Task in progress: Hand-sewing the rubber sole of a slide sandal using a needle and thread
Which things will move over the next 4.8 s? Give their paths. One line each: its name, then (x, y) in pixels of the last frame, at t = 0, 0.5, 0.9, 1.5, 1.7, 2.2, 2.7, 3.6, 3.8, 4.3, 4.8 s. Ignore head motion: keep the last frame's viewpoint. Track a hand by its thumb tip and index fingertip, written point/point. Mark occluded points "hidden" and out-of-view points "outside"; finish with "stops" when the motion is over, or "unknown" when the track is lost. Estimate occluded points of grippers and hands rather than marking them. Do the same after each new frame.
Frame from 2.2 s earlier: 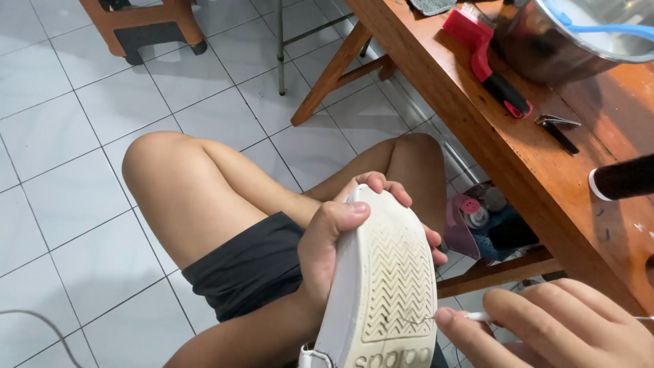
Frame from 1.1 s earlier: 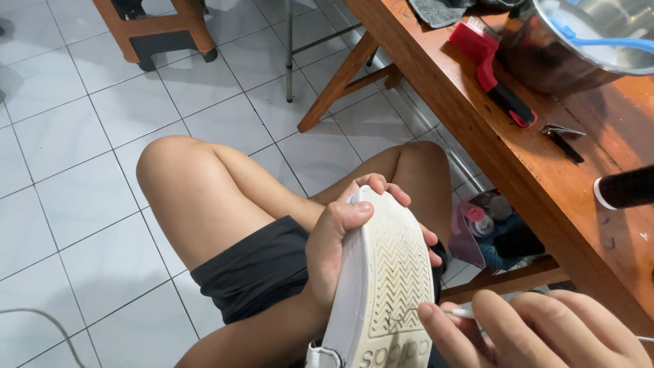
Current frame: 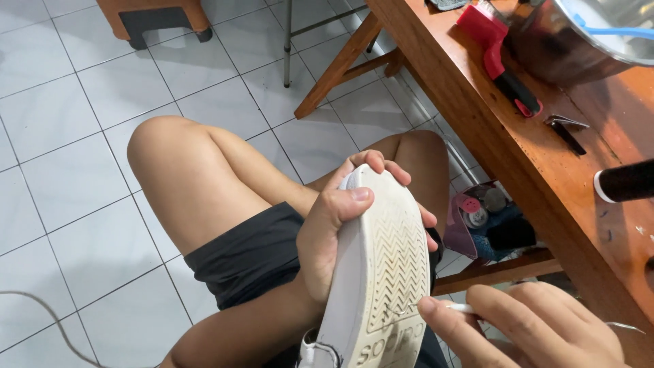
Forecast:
white Adidas shoe: (378, 274) (379, 274) (378, 272) (375, 273) (375, 274) (373, 268) (373, 271) (373, 274) (371, 274) (369, 270) (361, 267)
white-handled metal hook needle: (490, 311) (491, 323) (511, 300) (489, 308) (490, 307) (485, 304) (482, 308) (481, 315) (485, 311) (486, 321) (477, 308)
left hand: (357, 197)/(382, 171) (359, 199)/(383, 172) (360, 200)/(385, 170) (354, 200)/(382, 166) (355, 201)/(385, 165) (356, 192)/(393, 153) (354, 195)/(390, 156) (365, 204)/(390, 159) (359, 200)/(384, 162) (366, 201)/(378, 159) (349, 195)/(370, 153)
right hand: (455, 318)/(427, 311) (447, 302)/(462, 308) (459, 319)/(427, 308) (440, 321)/(420, 313) (432, 308)/(419, 311) (445, 306)/(419, 300) (443, 313)/(415, 303) (444, 314)/(415, 302) (438, 305)/(413, 305) (448, 320)/(420, 305) (427, 298)/(408, 290)

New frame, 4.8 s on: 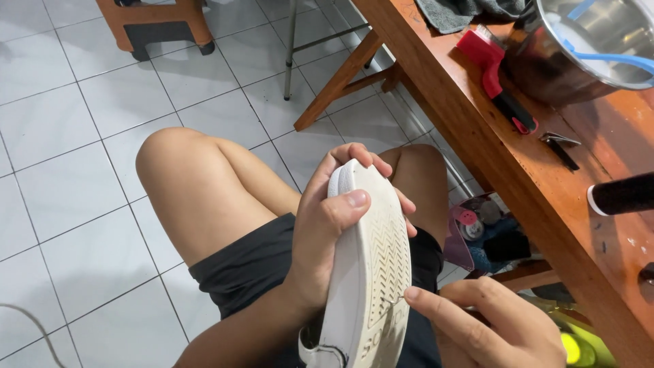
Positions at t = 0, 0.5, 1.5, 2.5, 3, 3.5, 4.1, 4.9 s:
white Adidas shoe: (366, 270) (373, 275) (372, 277) (386, 297) (386, 309) (399, 293) (377, 271) (378, 264)
white-handled metal hook needle: (474, 311) (481, 312) (480, 315) (486, 338) (486, 345) (497, 335) (447, 315) (456, 293)
left hand: (355, 202)/(373, 163) (366, 212)/(385, 171) (363, 212)/(385, 169) (362, 244)/(376, 192) (365, 256)/(374, 203) (394, 307)/(400, 164) (373, 326)/(349, 233) (394, 257)/(383, 173)
right hand: (427, 302)/(409, 294) (436, 314)/(417, 308) (440, 321)/(411, 314) (439, 359)/(412, 342) (450, 367)/(420, 344) (451, 332)/(436, 323) (413, 310)/(407, 315) (421, 286)/(403, 276)

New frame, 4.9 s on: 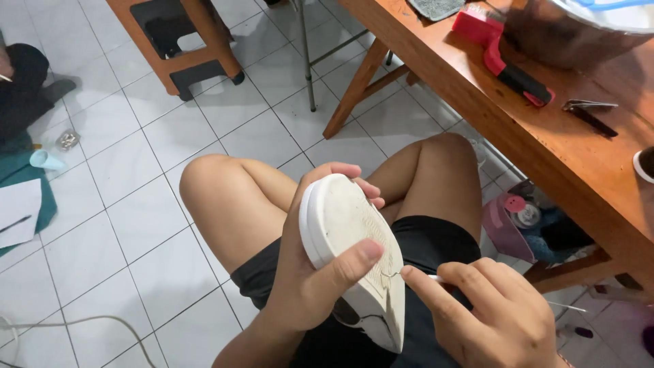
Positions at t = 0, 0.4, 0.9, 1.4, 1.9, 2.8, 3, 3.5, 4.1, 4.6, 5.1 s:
white Adidas shoe: (357, 261) (369, 249) (382, 258) (382, 255) (377, 248) (376, 249) (376, 249) (378, 249) (382, 252) (381, 249) (375, 249)
white-handled metal hook needle: (472, 285) (481, 287) (487, 294) (496, 305) (489, 296) (480, 296) (479, 297) (475, 297) (484, 298) (481, 299) (444, 314)
left hand: (369, 252)/(357, 171) (376, 271)/(385, 173) (385, 287)/(394, 188) (385, 283)/(395, 186) (375, 278)/(384, 184) (373, 280)/(383, 185) (373, 278)/(382, 184) (380, 280)/(385, 188) (385, 285)/(394, 190) (386, 282)/(392, 189) (370, 283)/(382, 190)
right hand: (435, 281)/(411, 272) (455, 285)/(426, 275) (450, 308)/(425, 292) (459, 307)/(427, 292) (452, 292)/(433, 288) (443, 291)/(424, 286) (444, 293)/(425, 288) (443, 295)/(421, 286) (447, 318)/(426, 300) (450, 310)/(422, 292) (424, 313)/(402, 307)

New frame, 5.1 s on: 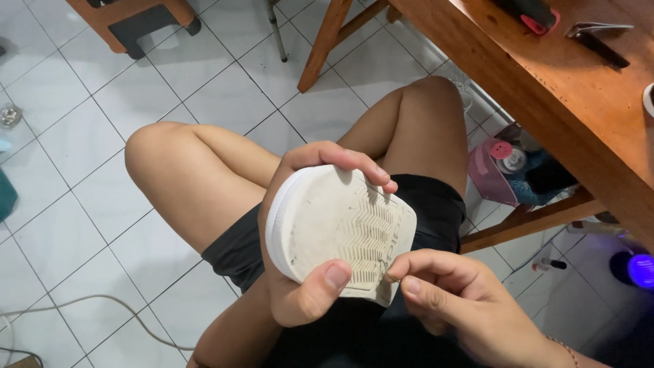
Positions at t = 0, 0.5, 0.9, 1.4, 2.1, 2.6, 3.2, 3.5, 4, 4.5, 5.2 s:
white Adidas shoe: (343, 233) (341, 230) (334, 229) (340, 228) (343, 227) (344, 227) (351, 227) (352, 234) (360, 239) (358, 238) (343, 226)
white-handled metal hook needle: (434, 282) (426, 286) (441, 272) (432, 268) (439, 262) (431, 270) (442, 265) (441, 275) (485, 277) (446, 276) (442, 270)
left hand: (338, 274)/(350, 159) (330, 262)/(335, 157) (316, 255)/(316, 152) (323, 255)/(321, 153) (325, 252)/(328, 147) (317, 252)/(323, 147) (336, 253)/(346, 147) (336, 261)/(345, 158) (350, 275)/(366, 167) (343, 277)/(357, 165) (316, 248)/(319, 146)
right hand: (413, 283)/(391, 277) (406, 287)/(387, 270) (415, 278)/(408, 262) (396, 271)/(391, 256) (409, 262)/(393, 251) (401, 275)/(383, 266) (407, 264)/(398, 256) (407, 285)/(390, 269) (453, 288)/(412, 272) (420, 285)/(400, 277) (418, 277)/(401, 260)

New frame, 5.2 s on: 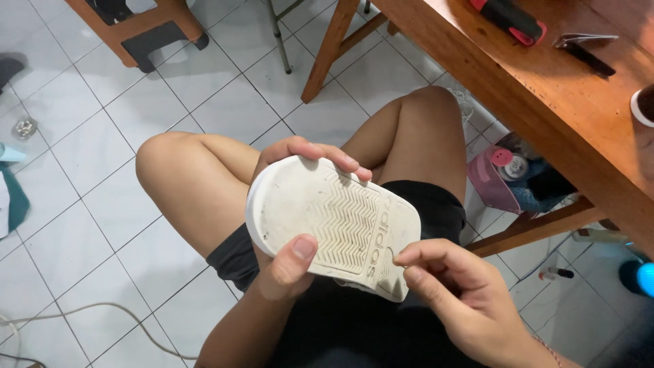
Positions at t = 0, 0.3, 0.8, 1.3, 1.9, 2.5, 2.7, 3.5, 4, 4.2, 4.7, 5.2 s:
white Adidas shoe: (336, 227) (335, 225) (340, 223) (407, 231) (410, 228) (409, 228) (403, 226) (406, 229) (413, 219) (414, 218) (413, 219) (407, 223)
white-handled metal hook needle: (439, 272) (433, 261) (446, 255) (516, 254) (500, 267) (515, 272) (512, 268) (519, 265) (519, 259) (519, 264) (533, 276) (493, 269)
left hand: (310, 248)/(314, 151) (306, 242)/(310, 145) (327, 241)/(342, 112) (380, 175)/(410, 135) (396, 192)/(422, 131) (392, 204)/(424, 132) (381, 195)/(413, 129) (391, 191)/(418, 135) (417, 219)/(450, 110) (426, 216)/(451, 110) (422, 226)/(447, 116) (413, 232)/(438, 128)
right hand: (415, 279)/(399, 263) (404, 269)/(392, 254) (409, 261)/(395, 252) (482, 263)/(448, 240) (463, 272)/(445, 264) (477, 278)/(454, 262) (475, 268)/(453, 254) (483, 270)/(452, 252) (477, 263)/(448, 250) (482, 263)/(452, 245) (478, 264)/(453, 251) (457, 274)/(431, 274)

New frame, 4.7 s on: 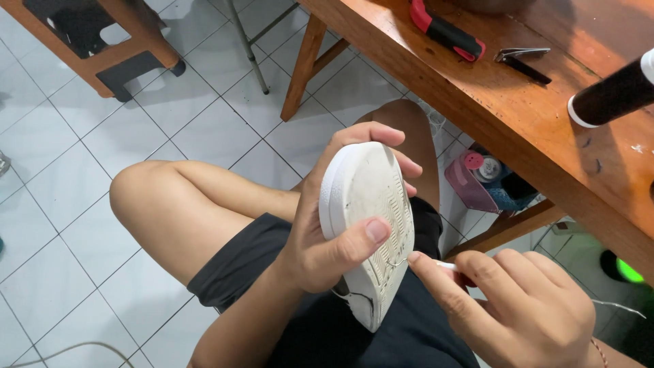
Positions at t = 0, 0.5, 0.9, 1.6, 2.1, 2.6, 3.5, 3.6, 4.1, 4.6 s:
white Adidas shoe: (368, 233) (363, 237) (359, 235) (344, 233) (345, 233) (348, 233) (350, 232) (351, 231) (353, 235) (356, 234)
white-handled metal hook needle: (496, 279) (462, 274) (438, 280) (438, 284) (434, 285) (429, 282) (445, 281) (443, 280) (445, 281) (451, 282)
left hand: (375, 240)/(396, 134) (367, 245)/(388, 145) (350, 237)/(377, 142) (323, 235)/(354, 147) (323, 233)/(351, 147) (325, 232)/(352, 147) (330, 234)/(359, 146) (332, 233)/(358, 145) (336, 237)/(365, 149) (343, 236)/(371, 148)
right hand: (447, 270)/(421, 259) (429, 282)/(405, 283) (417, 279)/(395, 276) (403, 281)/(401, 270) (395, 282)/(394, 268) (391, 282)/(387, 269) (412, 283)/(392, 266) (410, 281)/(392, 267) (406, 285)/(391, 276) (420, 290)/(401, 281)

